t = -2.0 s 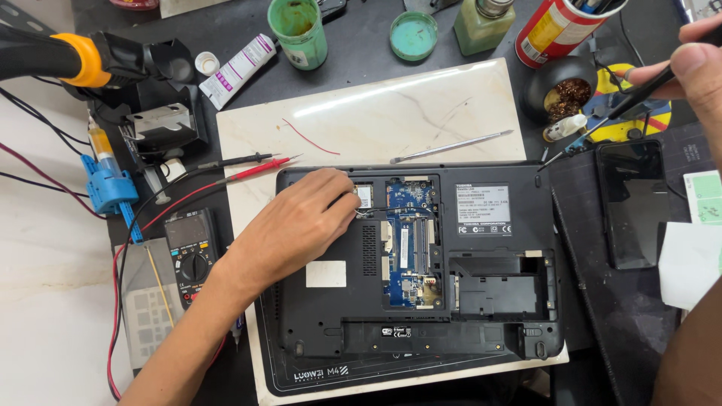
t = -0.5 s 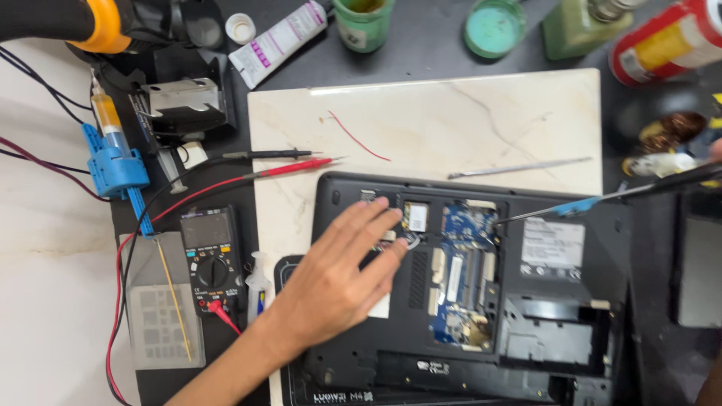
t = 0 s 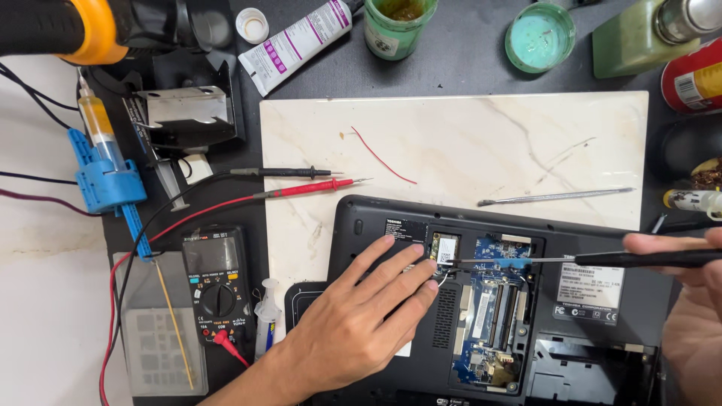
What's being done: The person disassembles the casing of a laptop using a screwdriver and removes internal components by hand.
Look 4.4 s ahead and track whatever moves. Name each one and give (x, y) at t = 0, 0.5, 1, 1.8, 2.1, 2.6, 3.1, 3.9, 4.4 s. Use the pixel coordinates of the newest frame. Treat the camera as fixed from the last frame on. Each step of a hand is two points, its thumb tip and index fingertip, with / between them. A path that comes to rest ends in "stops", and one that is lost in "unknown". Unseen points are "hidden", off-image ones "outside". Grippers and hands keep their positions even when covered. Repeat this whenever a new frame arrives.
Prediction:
black-handled screwdriver: (592, 259) (589, 250) (540, 271) (444, 253) (444, 237) (445, 230) (475, 260) (469, 258) (460, 264)
left hand: (413, 321)/(428, 285) (410, 314)/(421, 288) (397, 305)/(407, 283) (436, 255)/(481, 237) (451, 237)/(460, 225) (475, 247)/(458, 200) (474, 255)/(450, 241) (465, 252)/(467, 221) (468, 261)/(481, 234)
right hand: (689, 240)/(645, 238) (717, 287)/(698, 254) (596, 276)/(642, 268) (472, 245)/(507, 236) (470, 234)/(487, 214) (492, 236)/(476, 222) (456, 261)/(532, 263) (453, 277)/(523, 270) (482, 282)/(516, 255)

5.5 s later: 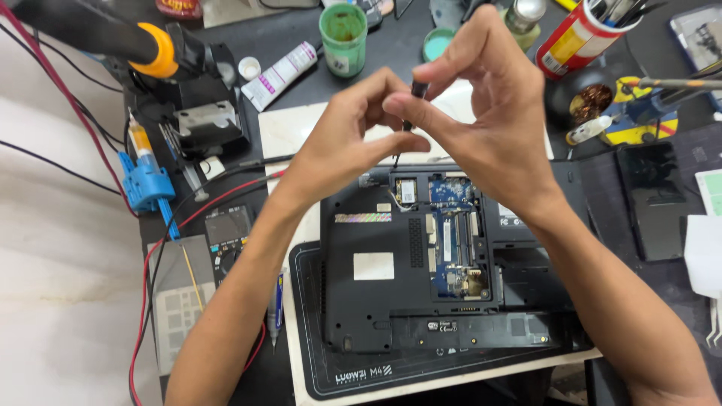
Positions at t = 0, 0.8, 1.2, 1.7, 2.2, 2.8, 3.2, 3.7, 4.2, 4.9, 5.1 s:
black-handled screwdriver: (408, 122) (405, 123) (411, 123) (409, 107) (407, 113) (409, 115) (406, 118) (415, 118) (413, 116) (403, 116) (413, 109)
left hand: (421, 138)/(414, 113) (409, 136)/(428, 114) (417, 135)/(414, 123) (417, 126)/(413, 106) (415, 123)/(421, 105) (426, 130)/(419, 96) (411, 130)/(423, 103) (407, 131)/(415, 116) (406, 131)/(417, 114) (407, 127)/(422, 92) (418, 126)/(413, 104)
right hand: (399, 107)/(428, 72) (405, 103)/(426, 85) (395, 105)/(430, 79) (393, 110)/(423, 72) (413, 98)/(429, 67) (419, 100)/(436, 67) (410, 96)/(430, 68) (414, 97)/(440, 67) (405, 96)/(432, 66) (414, 99)/(425, 71) (397, 109)/(425, 67)

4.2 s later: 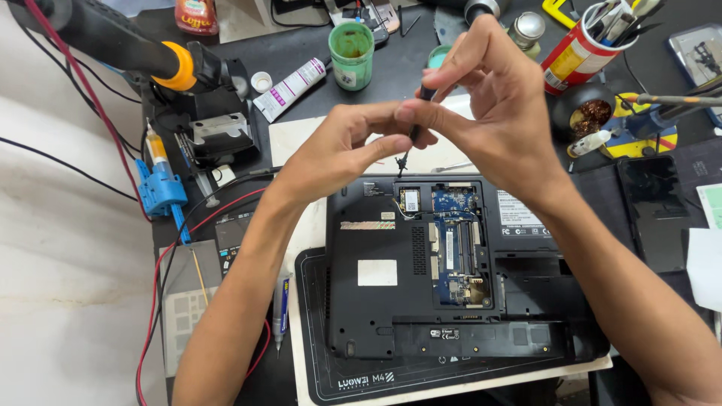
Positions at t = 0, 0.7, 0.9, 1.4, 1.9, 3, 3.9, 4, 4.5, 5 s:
black-handled screwdriver: (414, 133) (405, 133) (414, 126) (412, 135) (413, 147) (447, 154) (670, 147) (685, 146) outside (455, 166)
black laptop: (453, 263) (453, 263) (453, 263) (453, 263) (455, 262) (458, 263) (506, 293) (508, 295) (472, 286) (452, 268)
left hand: (407, 146)/(417, 131) (409, 142)/(422, 110) (419, 142)/(414, 121) (422, 168)/(413, 121) (412, 199)/(392, 177) (415, 194)/(395, 171) (451, 285)/(426, 243) (451, 292)/(427, 250) (418, 225)/(407, 194) (398, 209)/(397, 186)
right hand: (406, 115)/(431, 87) (414, 117)/(424, 92) (399, 126)/(424, 88) (417, 122)/(432, 93) (411, 139)/(439, 110) (467, 141)/(481, 110) (664, 262)/(661, 225) (664, 263)/(661, 221) (687, 187)/(672, 190) (544, 163)/(541, 141)

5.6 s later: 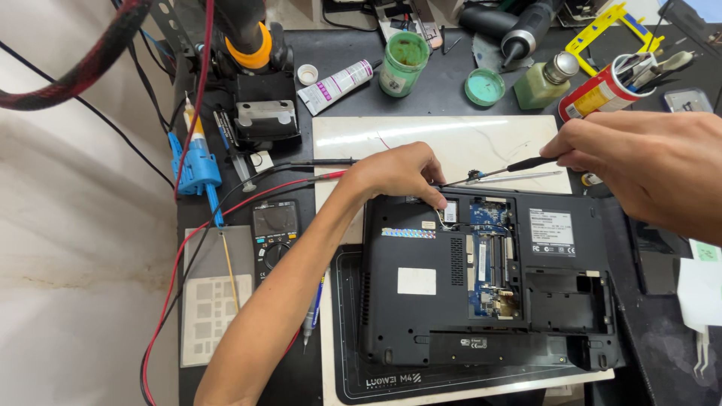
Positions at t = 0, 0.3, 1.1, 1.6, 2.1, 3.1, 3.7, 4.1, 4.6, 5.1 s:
black-handled screwdriver: (519, 166) (495, 171) (483, 157) (474, 161) (459, 168) (473, 168) (465, 165) (475, 159) (465, 164) (458, 172)
right hand: (580, 165)/(555, 151) (529, 171)/(553, 165) (494, 156)/(544, 158) (482, 155)/(511, 144) (508, 175)/(493, 153) (517, 175)/(527, 158) (505, 164)/(530, 155) (498, 164)/(508, 153) (508, 164)/(514, 158) (502, 181)/(498, 173)

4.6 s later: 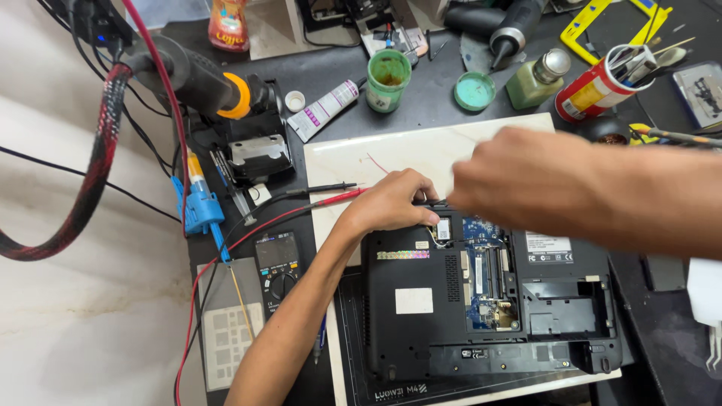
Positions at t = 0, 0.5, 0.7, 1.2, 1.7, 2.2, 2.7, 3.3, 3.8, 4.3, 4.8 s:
black-handled screwdriver: (443, 202) (442, 202) (443, 201) (448, 199) (475, 189) (507, 177) (577, 184) (550, 184) (528, 194) (552, 186) (535, 196)
right hand: (484, 201)/(490, 194) (484, 210)/(482, 200) (481, 211)/(462, 194) (489, 195)/(490, 187) (480, 207)/(500, 188) (550, 182)/(553, 161) (599, 193)/(614, 178) (556, 182)/(609, 182) (585, 206)/(588, 189) (568, 195)/(572, 201) (578, 202)/(589, 177)

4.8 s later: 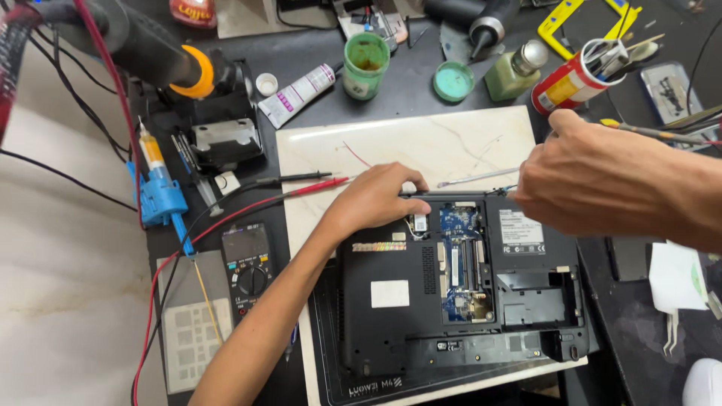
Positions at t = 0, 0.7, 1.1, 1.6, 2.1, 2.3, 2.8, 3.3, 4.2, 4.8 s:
black-handled screwdriver: (513, 188) (509, 190) (522, 182) (522, 188) (523, 191) (517, 194) (524, 186) (521, 190) (526, 182) (510, 167)
left hand: (425, 214)/(420, 193) (426, 206)/(421, 187) (425, 209)/(420, 193) (425, 214)/(421, 195) (426, 215)/(421, 196) (427, 216)/(421, 195) (430, 215)/(419, 195) (433, 216)/(422, 193) (442, 209)/(437, 187) (447, 186)/(444, 183)
right hand: (555, 194)/(566, 169) (568, 187)/(574, 165) (575, 177)/(583, 155) (572, 186)/(584, 165) (568, 185)/(564, 159) (569, 181)/(565, 162) (572, 180)/(569, 153) (562, 183)/(563, 158) (578, 182)/(565, 149) (571, 176)/(563, 146)

